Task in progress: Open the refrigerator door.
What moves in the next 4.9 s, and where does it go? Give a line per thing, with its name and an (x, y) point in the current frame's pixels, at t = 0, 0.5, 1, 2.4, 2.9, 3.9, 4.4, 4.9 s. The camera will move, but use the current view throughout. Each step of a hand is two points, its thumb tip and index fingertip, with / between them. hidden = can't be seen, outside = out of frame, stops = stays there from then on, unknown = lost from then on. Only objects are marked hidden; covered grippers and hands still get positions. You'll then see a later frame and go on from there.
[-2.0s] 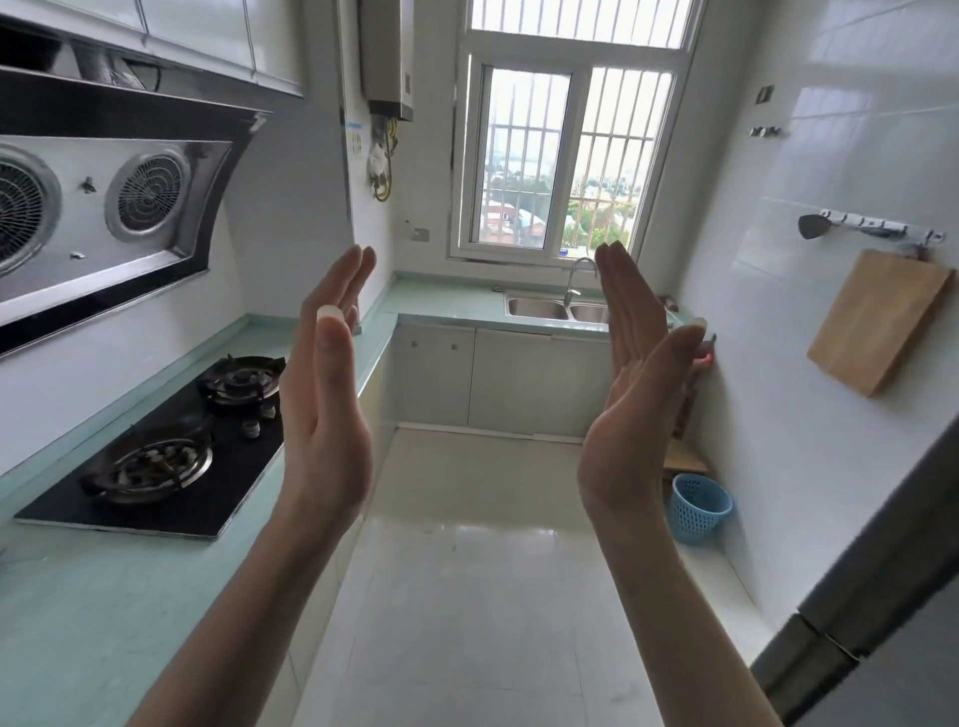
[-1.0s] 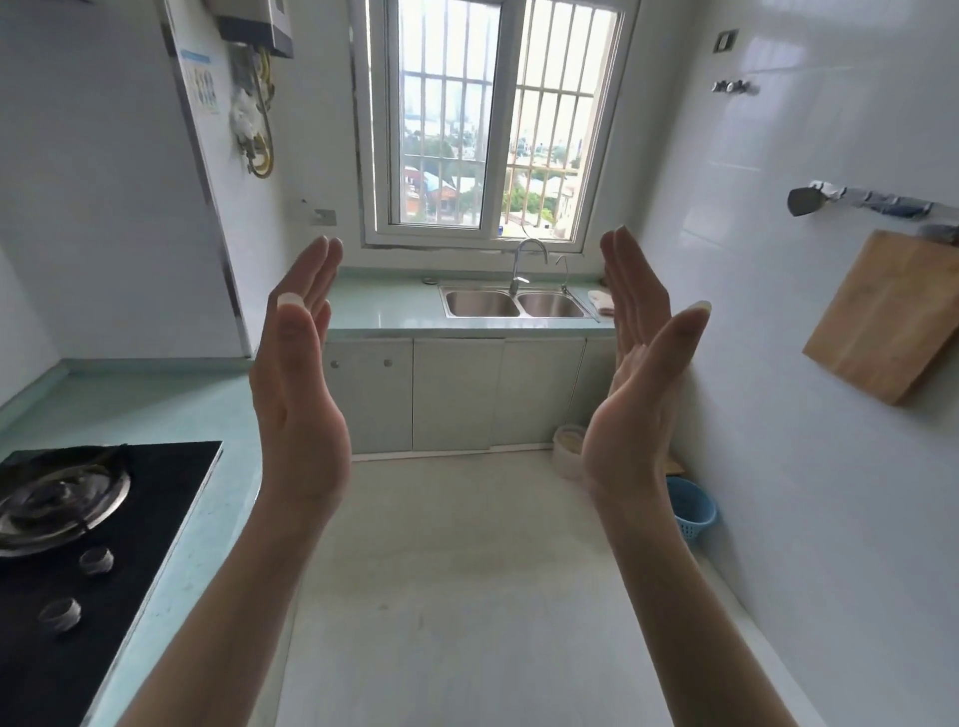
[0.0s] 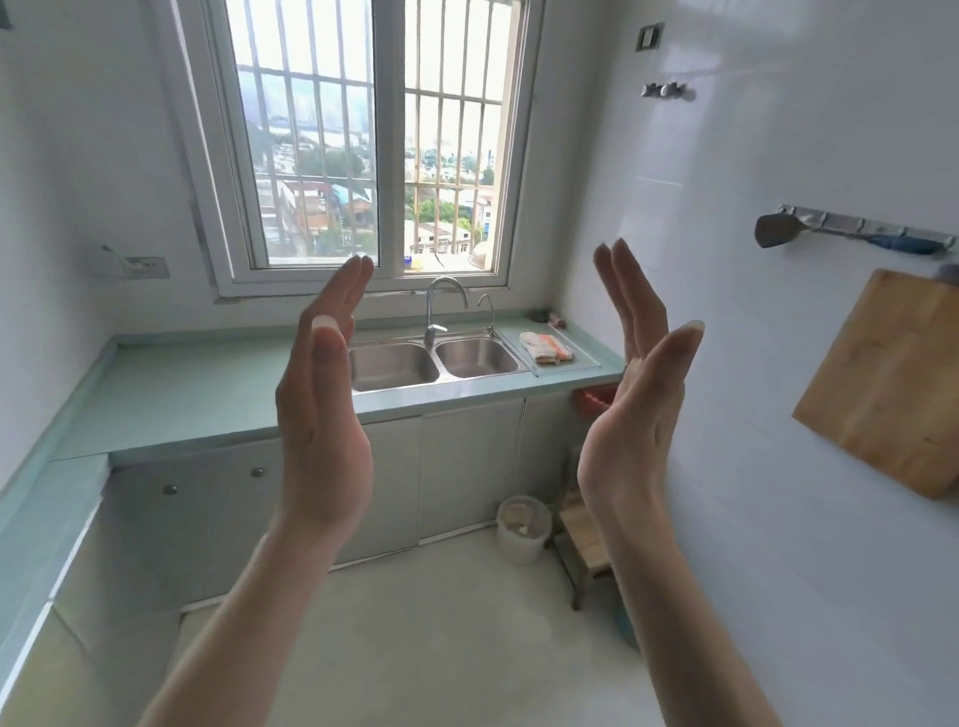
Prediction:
left hand: (324, 322)/(361, 264) (408, 226)/(431, 206) (525, 243)/(549, 228) outside outside outside outside outside
right hand: (704, 319)/(622, 251) (587, 227)/(577, 194) (648, 234)/(662, 218) outside outside unknown

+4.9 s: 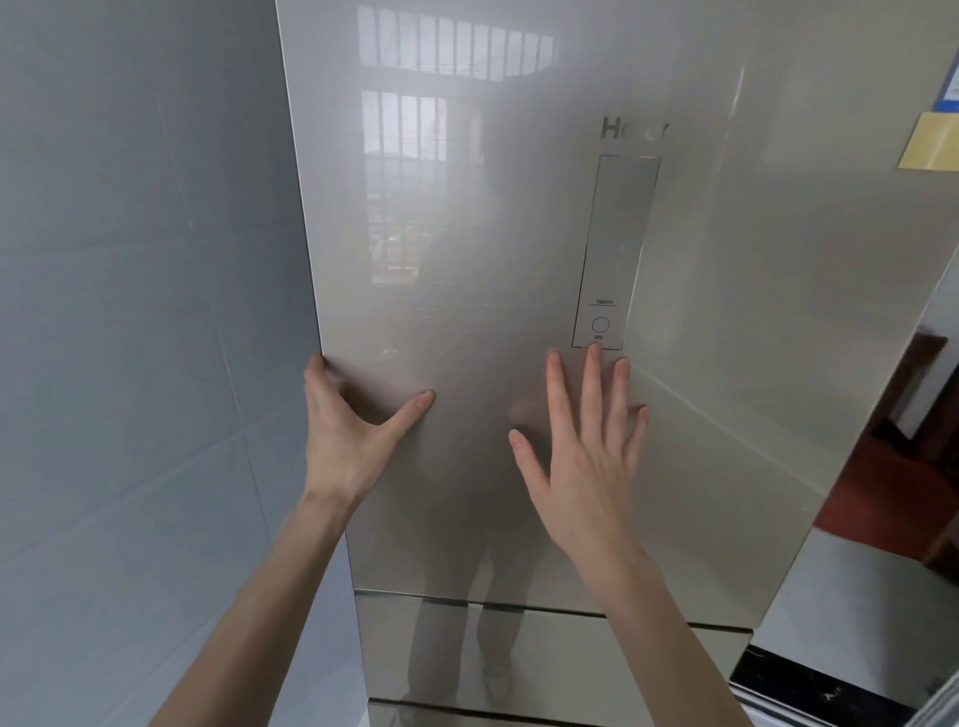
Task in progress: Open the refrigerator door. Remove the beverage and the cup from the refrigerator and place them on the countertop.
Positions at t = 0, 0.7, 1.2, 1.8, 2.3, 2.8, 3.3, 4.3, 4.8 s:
champagne upper refrigerator door: (592, 285) (598, 291) (632, 324) (775, 370) outside outside outside stops
left hand: (431, 398)/(338, 351) (356, 431)/(304, 386) (177, 618)/(276, 538) outside outside outside/(547, 712) outside/(729, 639) (511, 473)/(525, 388) (430, 327)/(453, 286)
right hand: (523, 428)/(566, 359) (508, 470)/(563, 390) (395, 566)/(489, 455) unknown

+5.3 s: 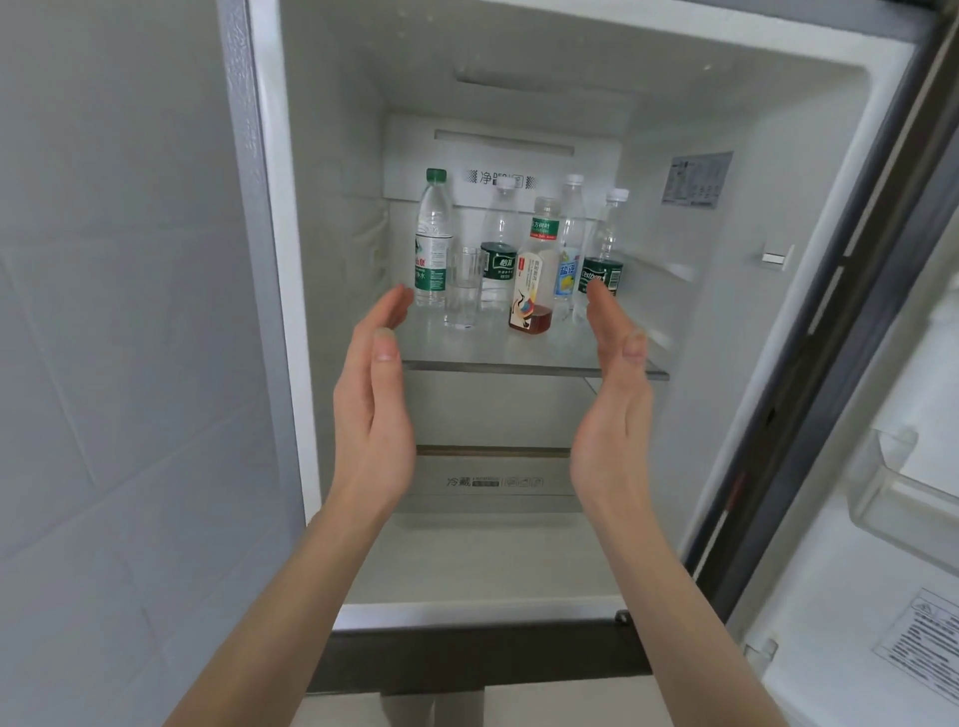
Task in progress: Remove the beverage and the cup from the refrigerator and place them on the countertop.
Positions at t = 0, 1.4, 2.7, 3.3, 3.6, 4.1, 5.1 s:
tea bottle with illustrated white label: (535, 271) (538, 270) (557, 272) (563, 335) (601, 405) (760, 488) hidden
clear drinking glass: (463, 289) (472, 281) (462, 296) (453, 347) (473, 412) (574, 479) hidden
left hand: (382, 336)/(399, 292) (501, 286)/(442, 238) (488, 296)/(462, 287) (481, 344)/(475, 327) (507, 396)/(511, 390) (617, 463)/(612, 449) unknown
right hand: (638, 333)/(597, 284) (524, 280)/(561, 257) (539, 281)/(566, 268) (576, 322)/(558, 334) (618, 394)/(595, 411) (767, 503)/(739, 484) unknown

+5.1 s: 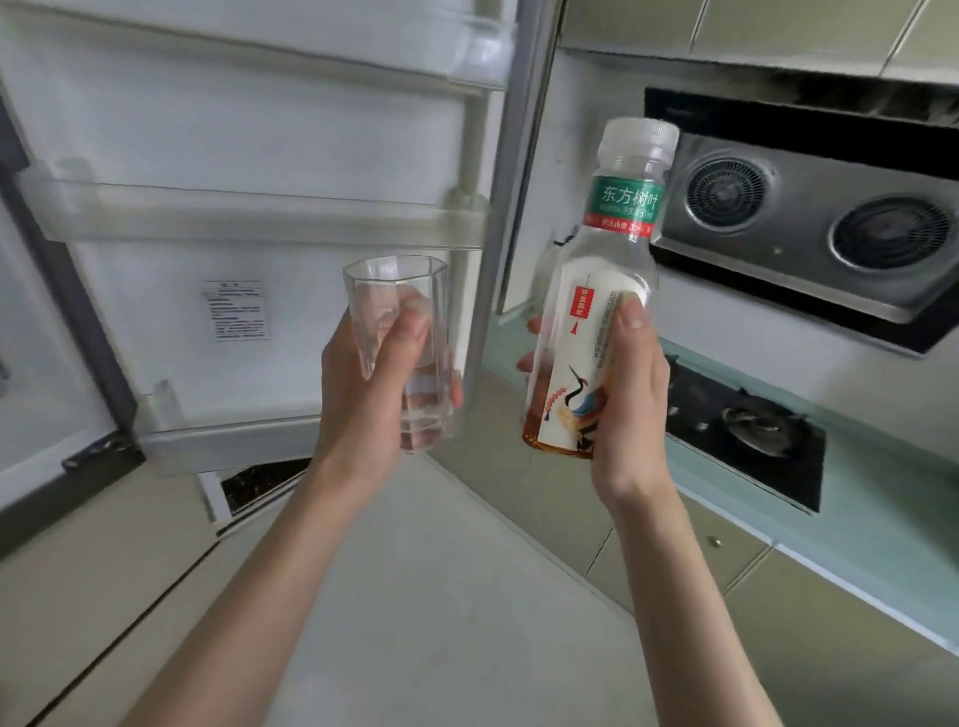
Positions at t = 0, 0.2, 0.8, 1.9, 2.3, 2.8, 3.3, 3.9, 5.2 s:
tea bottle with illustrated white label: (593, 300) (769, 327) outside outside outside outside outside outside outside
clear drinking glass: (402, 352) (571, 370) (843, 358) outside outside outside outside outside outside
left hand: (430, 298)/(432, 315) (607, 327)/(618, 334) (889, 329)/(876, 339) outside outside outside outside outside outside
right hand: (613, 289)/(565, 331) (820, 318)/(712, 350) outside outside outside outside outside outside outside

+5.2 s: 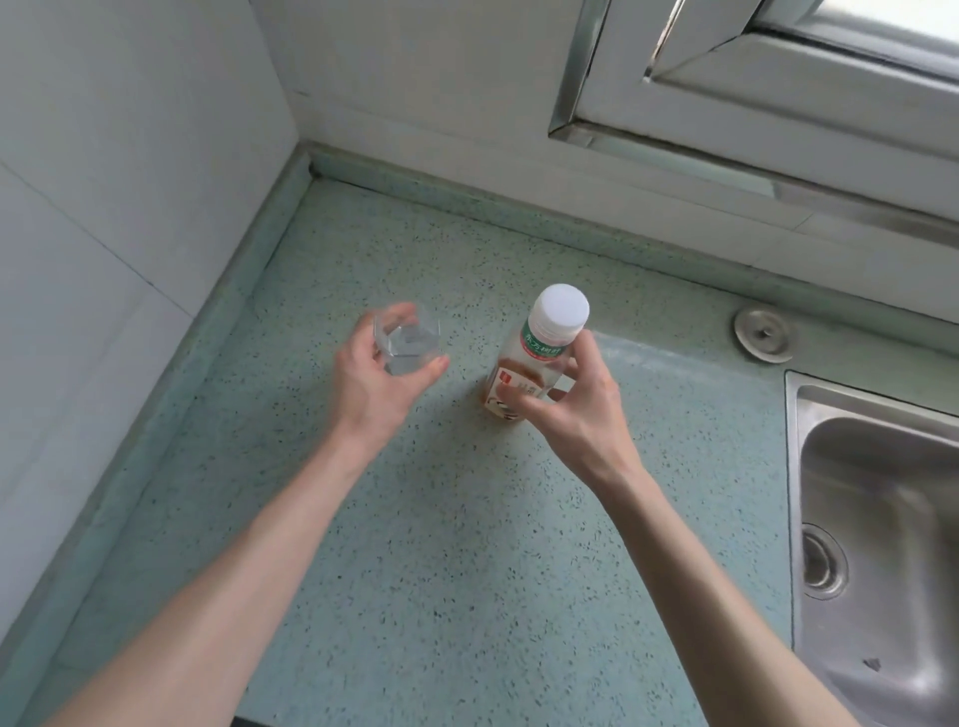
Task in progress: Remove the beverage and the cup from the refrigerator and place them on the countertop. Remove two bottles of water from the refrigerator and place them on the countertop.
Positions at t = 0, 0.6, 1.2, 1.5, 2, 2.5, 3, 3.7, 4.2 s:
clear drinking glass: (408, 340) (415, 339) (413, 366) (413, 366) (413, 366) hidden hidden hidden hidden
left hand: (439, 365)/(412, 321) (450, 363)/(407, 306) (257, 296)/(288, 215) unknown
right hand: (505, 391)/(539, 335) (491, 405)/(543, 316) (804, 319)/(670, 215) unknown

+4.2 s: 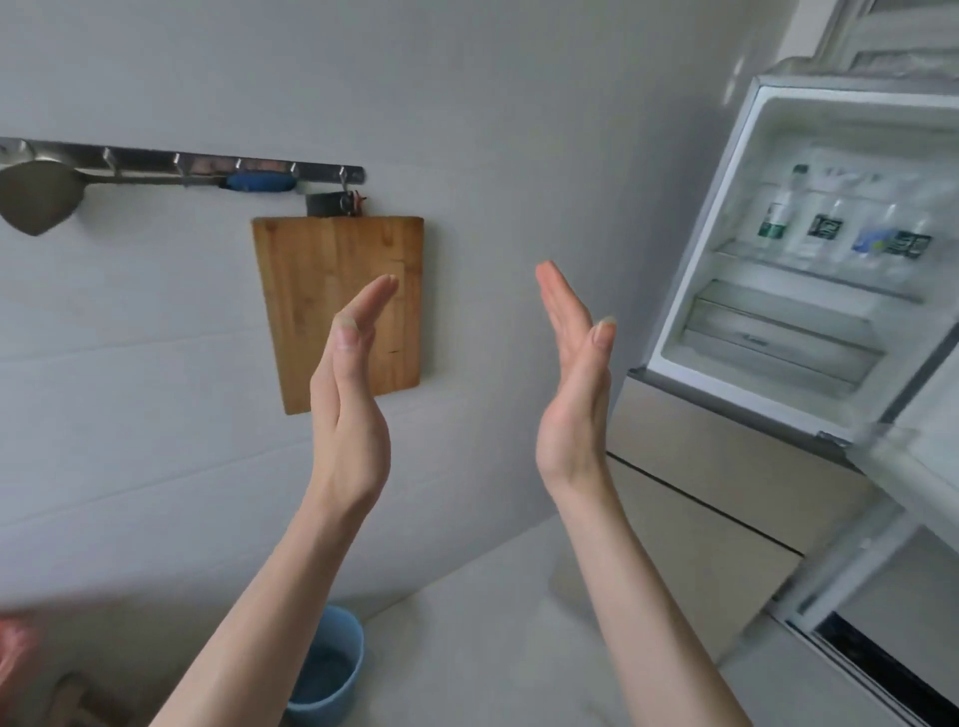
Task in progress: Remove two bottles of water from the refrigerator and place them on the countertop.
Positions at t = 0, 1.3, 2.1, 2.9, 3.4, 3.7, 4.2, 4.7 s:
left hand: (344, 326)/(390, 284) (745, 256)/(766, 240) (749, 212)/(769, 201) (786, 185)/(796, 177) (800, 193)/(776, 182) (794, 211)/(769, 189) (793, 212)/(771, 204) (790, 218)/(777, 205)
right hand: (603, 320)/(547, 271) (930, 288)/(896, 256) (871, 221)/(856, 207) (870, 197)/(863, 190) (828, 199)/(859, 194) (812, 214)/(853, 209) (800, 225)/(826, 225) (805, 226)/(826, 226)

